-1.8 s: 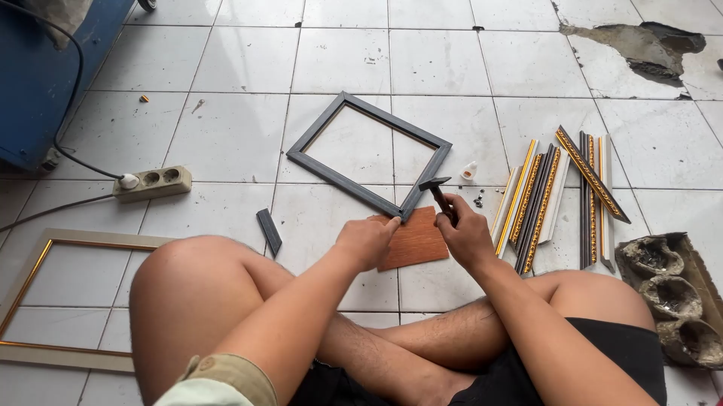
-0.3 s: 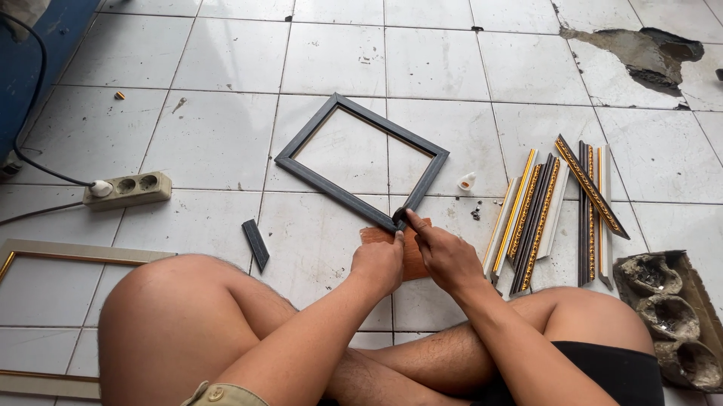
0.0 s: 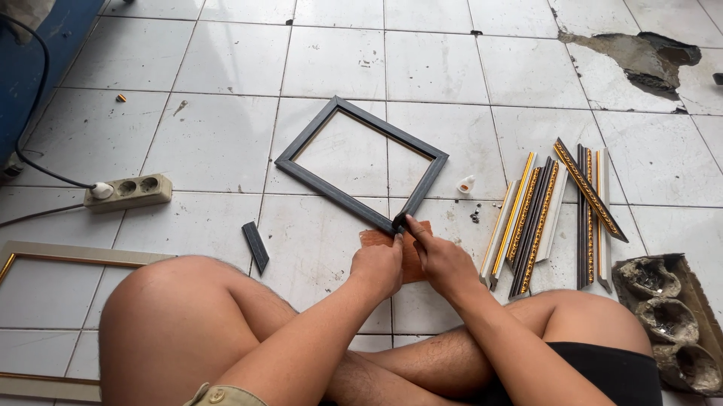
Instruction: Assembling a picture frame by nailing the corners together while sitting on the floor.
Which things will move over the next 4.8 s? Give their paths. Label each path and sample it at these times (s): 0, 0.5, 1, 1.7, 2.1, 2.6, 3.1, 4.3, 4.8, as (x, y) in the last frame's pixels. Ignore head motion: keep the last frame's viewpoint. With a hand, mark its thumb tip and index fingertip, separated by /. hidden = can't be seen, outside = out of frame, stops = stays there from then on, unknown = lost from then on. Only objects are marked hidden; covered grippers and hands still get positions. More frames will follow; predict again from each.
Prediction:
left hand: (393, 270)/(393, 240) (393, 271)/(393, 240) (393, 271)/(393, 240) (392, 266)/(394, 240) (377, 234)/(382, 230) (383, 265)/(396, 248) (381, 266)/(394, 250) (380, 265)/(394, 246) (380, 267)/(392, 252)

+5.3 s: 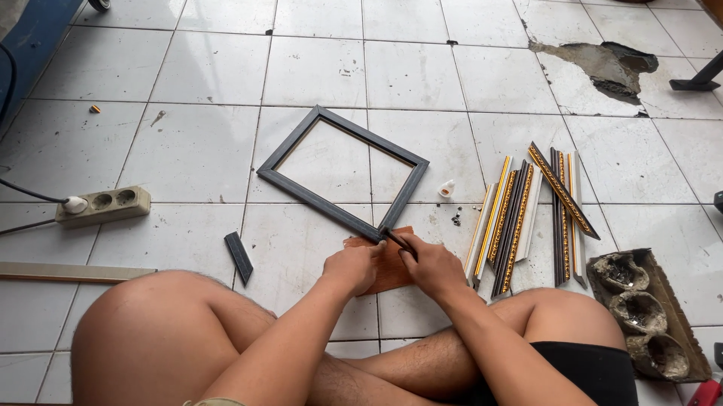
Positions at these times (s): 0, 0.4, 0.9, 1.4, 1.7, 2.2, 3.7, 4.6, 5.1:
small hammer with wooden handle: (407, 248) (403, 278) (407, 283) stops
small picture frame with dark back and gold-trimmed front: (343, 173) (341, 173) (353, 170) (371, 121) (385, 132) (390, 128) (352, 167) (359, 167) (352, 169)
left hand: (372, 269)/(380, 253) (355, 237)/(358, 218) (384, 229)/(385, 216) (439, 193)/(419, 174) (393, 190)/(388, 174) (384, 202)/(377, 189) (364, 229)/(379, 218) (368, 241)/(384, 218) (346, 269)/(351, 256)
right hand: (405, 255)/(400, 240) (398, 288)/(399, 281) (406, 229)/(399, 239) (408, 213)/(401, 208) (433, 213)/(436, 176) (413, 213)/(415, 198) (399, 224)/(396, 241) (463, 229)/(459, 221) (463, 230)/(463, 234)

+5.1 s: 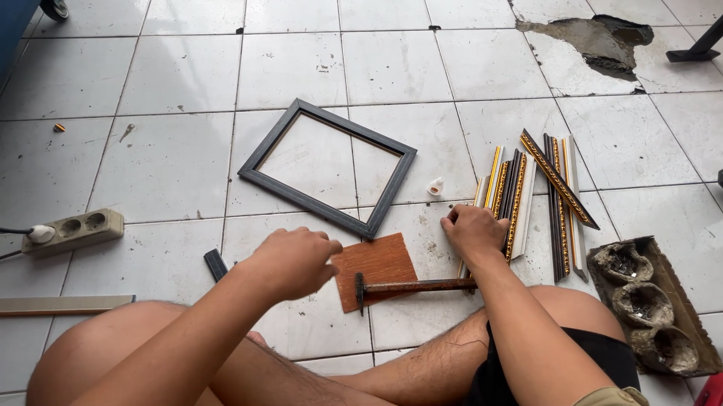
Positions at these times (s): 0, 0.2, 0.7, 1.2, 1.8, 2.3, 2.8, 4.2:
small hammer with wooden handle: (400, 286) (400, 286) (400, 286) (400, 286) (400, 286) (400, 286) (400, 286) (391, 249)
tiny metal corner nail: hidden (445, 217) (404, 219) (372, 227) (365, 228) (364, 228) (372, 234) hidden
left hand: (327, 270)/(333, 256) (334, 260)/(338, 232) (342, 266)/(357, 228) (345, 261)/(360, 220) (341, 255)/(350, 220) (342, 259)/(350, 222) (339, 261)/(351, 224) (334, 263)/(350, 233)
right hand: (450, 219)/(451, 223) (443, 217)/(444, 216) (404, 221)/(405, 219) (380, 230)/(370, 221) (376, 234)/(368, 209) (375, 236)/(367, 210) (377, 241)/(376, 228) (384, 241)/(376, 223)

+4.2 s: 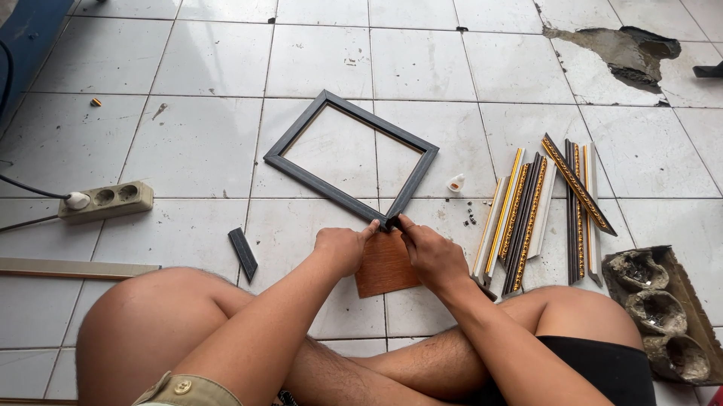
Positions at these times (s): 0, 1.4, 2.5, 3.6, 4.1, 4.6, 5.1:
small hammer with wooden handle: (413, 241) (408, 239) (407, 270) (407, 270) (406, 271) (425, 240) (419, 236)
left hand: (354, 253)/(370, 225) (360, 245)/(381, 219) (361, 231)/(371, 207) (363, 235)/(372, 218) (362, 245)/(366, 226) (359, 267)/(384, 241) (364, 269)/(386, 240)
right hand: (406, 234)/(399, 216) (403, 238)/(399, 229) (397, 231)/(394, 227) (391, 233)/(387, 229) (390, 277)/(396, 264) (420, 242)/(415, 224) (416, 239)/(408, 212)

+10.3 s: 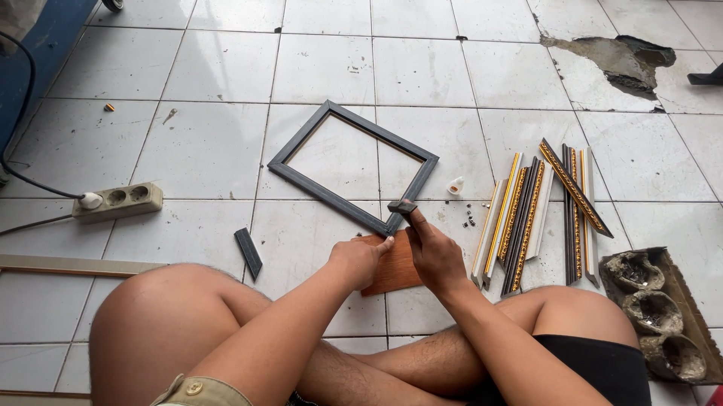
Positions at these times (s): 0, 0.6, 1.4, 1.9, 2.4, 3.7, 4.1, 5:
small hammer with wooden handle: (417, 226) (409, 243) (416, 225) (415, 229) (415, 236) (414, 229) (413, 234) (423, 260)
right hand: (411, 230)/(407, 202) (409, 247)/(398, 224) (410, 231)/(404, 204) (412, 235)/(404, 210) (412, 242)/(402, 217) (411, 233)/(403, 208) (412, 237)/(401, 212) (422, 270)/(429, 271)

